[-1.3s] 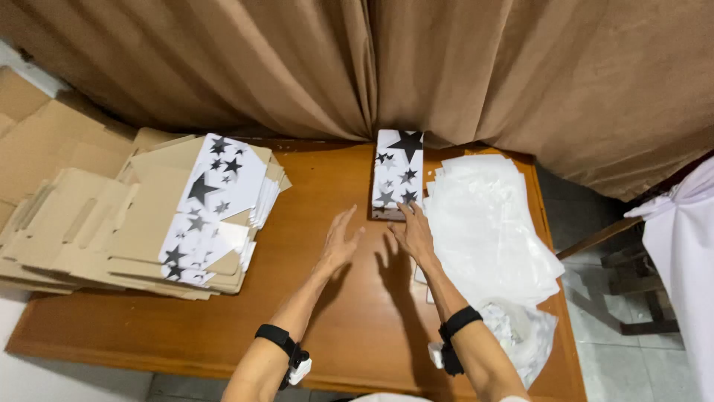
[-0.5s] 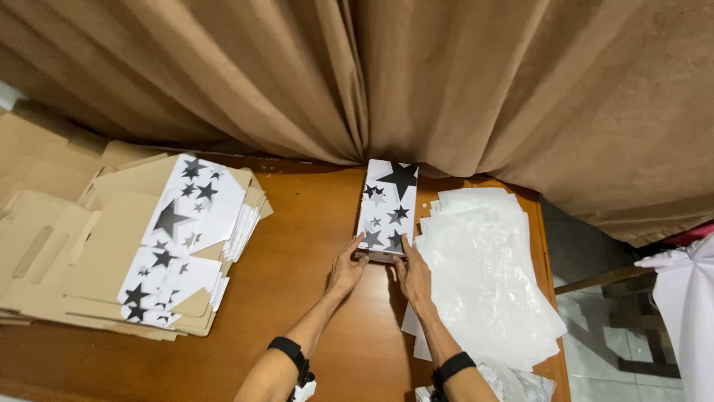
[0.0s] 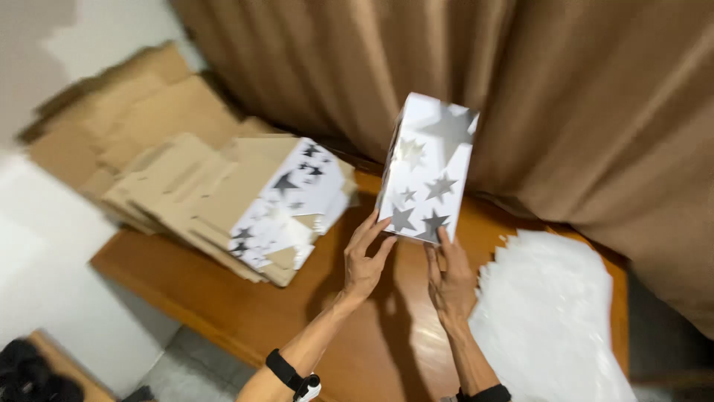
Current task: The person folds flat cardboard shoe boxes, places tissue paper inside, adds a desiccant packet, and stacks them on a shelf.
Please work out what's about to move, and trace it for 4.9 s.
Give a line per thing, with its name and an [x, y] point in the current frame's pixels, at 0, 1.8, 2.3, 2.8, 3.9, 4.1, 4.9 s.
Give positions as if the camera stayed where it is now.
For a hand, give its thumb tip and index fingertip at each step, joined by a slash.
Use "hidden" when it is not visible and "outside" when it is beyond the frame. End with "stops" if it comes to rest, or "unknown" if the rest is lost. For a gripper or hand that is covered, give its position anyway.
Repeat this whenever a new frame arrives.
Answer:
star-patterned folding cardboard shoe box: [266, 203] [266, 203] [266, 203] [266, 203] [266, 203] [266, 203] [338, 180]

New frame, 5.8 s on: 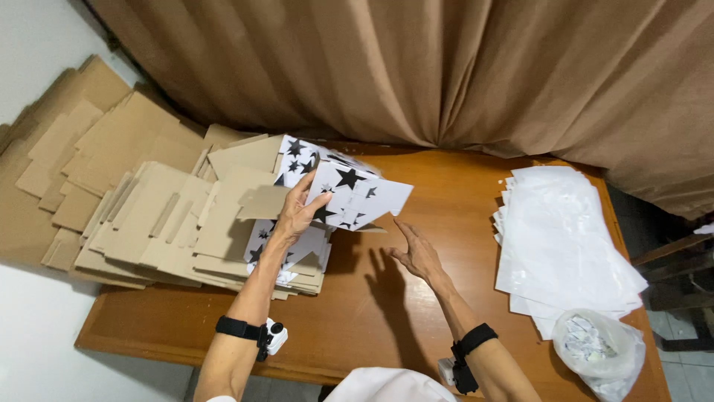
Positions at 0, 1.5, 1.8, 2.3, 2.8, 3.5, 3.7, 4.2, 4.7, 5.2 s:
star-patterned folding cardboard shoe box: [332, 195] [430, 269] [431, 269] [430, 262] [431, 269] [433, 270] [431, 269] [433, 276] stops
left hand: [330, 198]/[325, 171] [367, 249]/[360, 231] [374, 251]/[369, 234] [390, 249]/[376, 234] [396, 269]/[392, 256] [403, 272]/[394, 240] [406, 275]/[393, 239] [400, 273]/[386, 240] [401, 272]/[390, 257] [403, 271]/[385, 242]
right hand: [388, 250]/[397, 219] [413, 281]/[421, 267] [429, 279]/[429, 256] [434, 278]/[440, 245] [447, 275]/[453, 247] [469, 280]/[472, 276] [457, 280]/[472, 271] [458, 278]/[477, 258] [457, 272]/[472, 256] [454, 271]/[476, 254]

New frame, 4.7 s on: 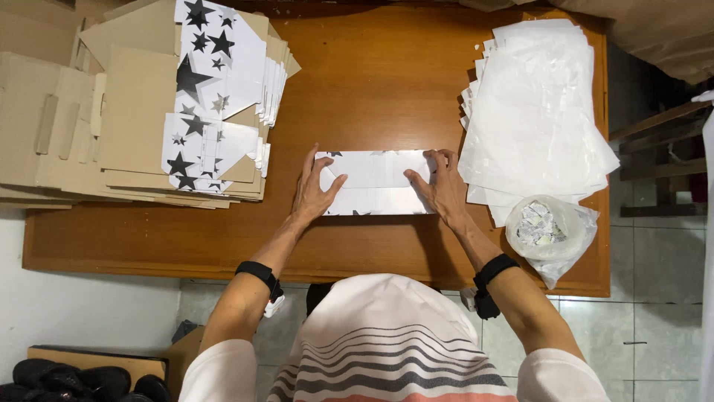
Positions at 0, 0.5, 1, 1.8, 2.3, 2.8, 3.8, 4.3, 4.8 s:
star-patterned folding cardboard shoe box: [375, 182] [377, 183] [374, 157] [372, 143] [370, 145] [371, 146] [371, 147] [370, 167] [372, 166]
left hand: [344, 178]/[332, 161] [347, 177]/[323, 144] [305, 138]/[315, 140] [314, 159]/[312, 152] [325, 169]/[317, 158] [326, 199]/[316, 164] [324, 192]/[314, 165] [323, 195]/[307, 161] [348, 211]/[348, 176]
right hand: [408, 173]/[428, 152] [403, 173]/[431, 148] [454, 130]/[439, 154] [434, 153]/[432, 159] [420, 163]/[434, 159] [435, 193]/[428, 163] [432, 144]/[443, 104] [442, 159]/[424, 159] [390, 208]/[392, 174]

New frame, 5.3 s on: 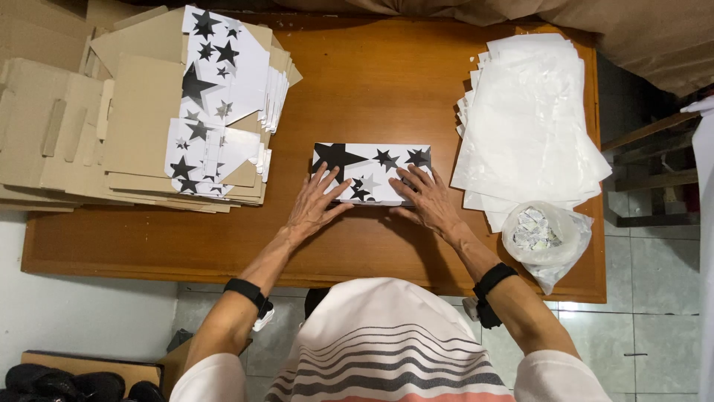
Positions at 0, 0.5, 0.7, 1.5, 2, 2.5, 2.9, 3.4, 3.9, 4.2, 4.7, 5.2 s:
star-patterned folding cardboard shoe box: [371, 173] [370, 158] [371, 154] [379, 143] [381, 152] [383, 148] [384, 152] [388, 152] [386, 155] [388, 154] [389, 148] [393, 146]
white tissue paper sheet: [533, 121] [533, 121] [533, 121] [524, 115] [469, 116] [383, 142] [385, 148] [391, 151] [386, 155] [387, 149] [382, 141] [382, 141]
left hand: [350, 211]/[350, 183] [321, 170]/[300, 143] [323, 175]/[306, 148] [321, 167]/[308, 150] [336, 171]/[321, 154] [345, 153]/[343, 139] [353, 153]/[356, 136] [358, 160]/[355, 143] [357, 166]/[356, 141] [354, 165]/[350, 132] [348, 159]/[342, 125] [348, 157]/[339, 125]
right hand: [394, 214]/[392, 181] [419, 117]/[432, 97] [399, 145]/[410, 124] [467, 163]/[476, 148] [434, 136]/[441, 119] [359, 173]/[367, 166] [374, 179]/[371, 167] [376, 197]/[371, 185] [375, 200]/[369, 181] [395, 180]/[392, 172] [516, 184]/[517, 183] [507, 219]/[529, 194]

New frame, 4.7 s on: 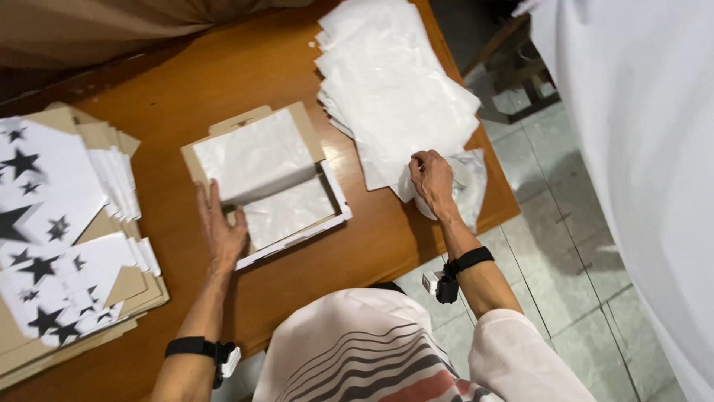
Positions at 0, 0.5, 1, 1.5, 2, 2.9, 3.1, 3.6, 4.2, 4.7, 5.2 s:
white tissue paper sheet: [263, 179] [263, 179] [263, 179] [263, 179] [263, 179] [269, 183] [270, 182] [268, 199] [274, 244] stops
small white desiccant packet: hidden hidden hidden [449, 174] [449, 161] [284, 211] [284, 211] hidden hidden hidden hidden
left hand: [240, 208]/[213, 179] [238, 208]/[210, 180] [236, 209]/[208, 182] [239, 209]/[210, 179] [245, 208]/[216, 178] [244, 196]/[223, 178] [234, 185]/[231, 184] [239, 216]/[237, 223] [225, 227]/[226, 214] [248, 260]/[233, 233] [248, 262]/[235, 236]
right hand: [413, 159]/[415, 157] [422, 188]/[431, 157] [428, 189]/[438, 167] [451, 177]/[452, 171] [451, 162]/[451, 156] [313, 155]/[323, 133] [309, 154]/[320, 132] [322, 174]/[333, 171] [327, 191]/[330, 174] [347, 218]/[344, 190] [344, 174]/[337, 150]

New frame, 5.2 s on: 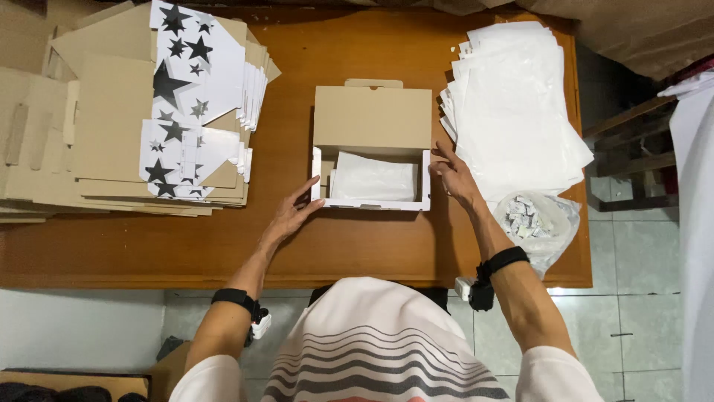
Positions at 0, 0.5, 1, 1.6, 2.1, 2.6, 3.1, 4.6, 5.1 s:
star-patterned folding cardboard shoe box: [371, 154] [370, 174] [374, 175] [371, 172] [370, 172] [373, 164] [371, 152] [374, 150] [376, 148]
left hand: [323, 202]/[319, 178] [322, 202]/[309, 178] [336, 218]/[332, 181] [351, 210]/[354, 183] [351, 217]/[357, 187] [350, 200]/[358, 177] [352, 165]/[355, 137] [368, 152]/[366, 136] [348, 176]/[364, 159]
right hand: [436, 163]/[437, 141] [434, 160]/[430, 149] [394, 217]/[398, 185] [393, 209]/[392, 184] [395, 213]/[388, 192] [382, 204]/[378, 193] [384, 163]/[377, 154] [382, 151]/[388, 142] [411, 214]/[398, 182]

